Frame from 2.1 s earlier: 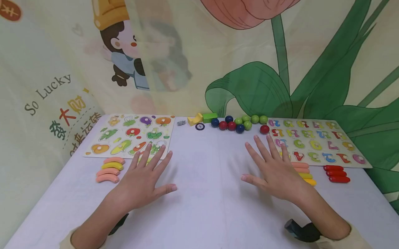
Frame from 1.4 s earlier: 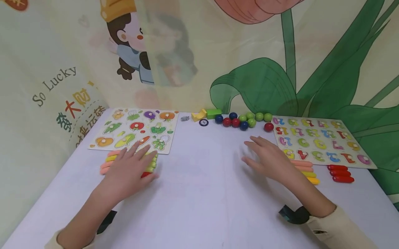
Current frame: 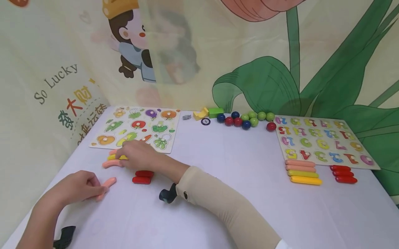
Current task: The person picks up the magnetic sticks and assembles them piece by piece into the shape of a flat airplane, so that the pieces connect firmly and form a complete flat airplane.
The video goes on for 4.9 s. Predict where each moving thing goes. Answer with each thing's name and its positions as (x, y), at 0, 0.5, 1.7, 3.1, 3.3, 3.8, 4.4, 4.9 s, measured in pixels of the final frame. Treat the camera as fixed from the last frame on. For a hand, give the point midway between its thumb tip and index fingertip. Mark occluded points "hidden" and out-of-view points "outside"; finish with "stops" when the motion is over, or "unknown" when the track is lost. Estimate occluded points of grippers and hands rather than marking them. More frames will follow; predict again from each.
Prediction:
pink curved magnetic stick: (107, 186) (106, 187) (103, 188) (171, 178) (173, 176) (183, 176) stops
pink curved magnetic stick: (112, 163) (106, 167) (111, 172) (190, 159) (188, 157) (191, 154) (187, 158) (186, 158)
left hand: (101, 192) (101, 192) (102, 186) (169, 181) (172, 178) (179, 188) stops
right hand: (117, 162) (109, 170) (113, 170) (180, 155) (182, 156) (186, 159) (181, 161) (182, 158)

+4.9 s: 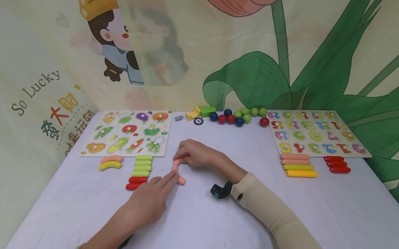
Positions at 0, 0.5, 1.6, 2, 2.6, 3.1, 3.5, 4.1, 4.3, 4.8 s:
short light green magnetic stick: (144, 158) (144, 158) (144, 158) (146, 159) (184, 146) (197, 153) (199, 152) (196, 154) (195, 154) hidden
left hand: (173, 191) (173, 194) (176, 200) stops
right hand: (176, 161) (176, 157) (150, 158) (145, 161) (183, 149) (197, 155) (193, 151) (199, 156) (192, 154) (145, 161)

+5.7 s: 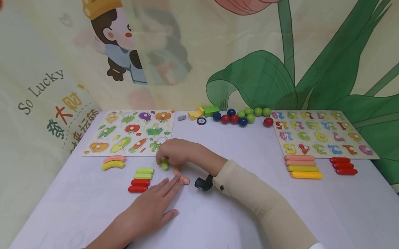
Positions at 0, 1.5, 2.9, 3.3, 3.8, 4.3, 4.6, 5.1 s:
short light green magnetic stick: (165, 164) (200, 179) (196, 181) stops
red magnetic ball: (226, 119) (226, 119) (226, 119) (226, 119) (225, 131) (207, 149) stops
dark blue magnetic ball: (217, 116) (217, 116) (217, 116) (217, 116) (217, 116) (217, 116) (217, 116) (220, 136)
right hand: (161, 165) (192, 179) (195, 163) (217, 123) (219, 133) (201, 155) (201, 145) (212, 121)

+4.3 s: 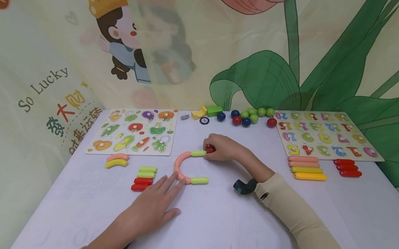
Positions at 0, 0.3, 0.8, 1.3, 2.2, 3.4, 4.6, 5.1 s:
dark blue magnetic ball: (221, 116) (221, 116) (224, 135) (227, 157) (212, 182) stops
short red magnetic stick: (140, 187) (140, 187) (140, 187) (140, 187) (140, 187) (140, 187) (179, 155) (213, 139)
right hand: (204, 155) (205, 145) (215, 121) (223, 160) (201, 188) (156, 188) (172, 159) (210, 134)

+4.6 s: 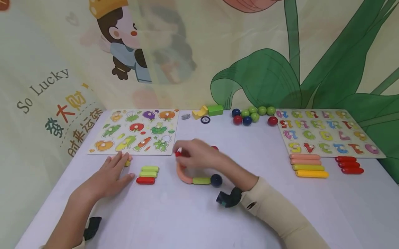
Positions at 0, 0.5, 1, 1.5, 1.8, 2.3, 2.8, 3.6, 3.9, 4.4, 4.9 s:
short red magnetic stick: (181, 154) (214, 138) stops
short red magnetic stick: (146, 181) (146, 181) (146, 181) hidden hidden hidden (198, 200) (221, 194) (220, 192) (214, 194) (214, 194)
right hand: (174, 159) (211, 133) (207, 134) (139, 185) (134, 190) (155, 201) (191, 205) (215, 180) (214, 180) (214, 154) (209, 137)

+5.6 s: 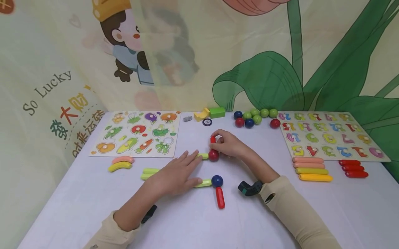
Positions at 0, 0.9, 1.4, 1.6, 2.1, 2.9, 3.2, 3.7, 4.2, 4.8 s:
dark blue magnetic ball: (249, 123) (249, 124) (247, 130) (232, 137) (214, 133) stops
red magnetic ball: (239, 122) (239, 122) (239, 122) (239, 122) (239, 122) (240, 127) (234, 167) (214, 218) stops
left hand: (201, 170) (199, 184) stops
right hand: (210, 142) (246, 123) (244, 132) (227, 136) (208, 135) (236, 129) (228, 173) (207, 224) (205, 226) (204, 227)

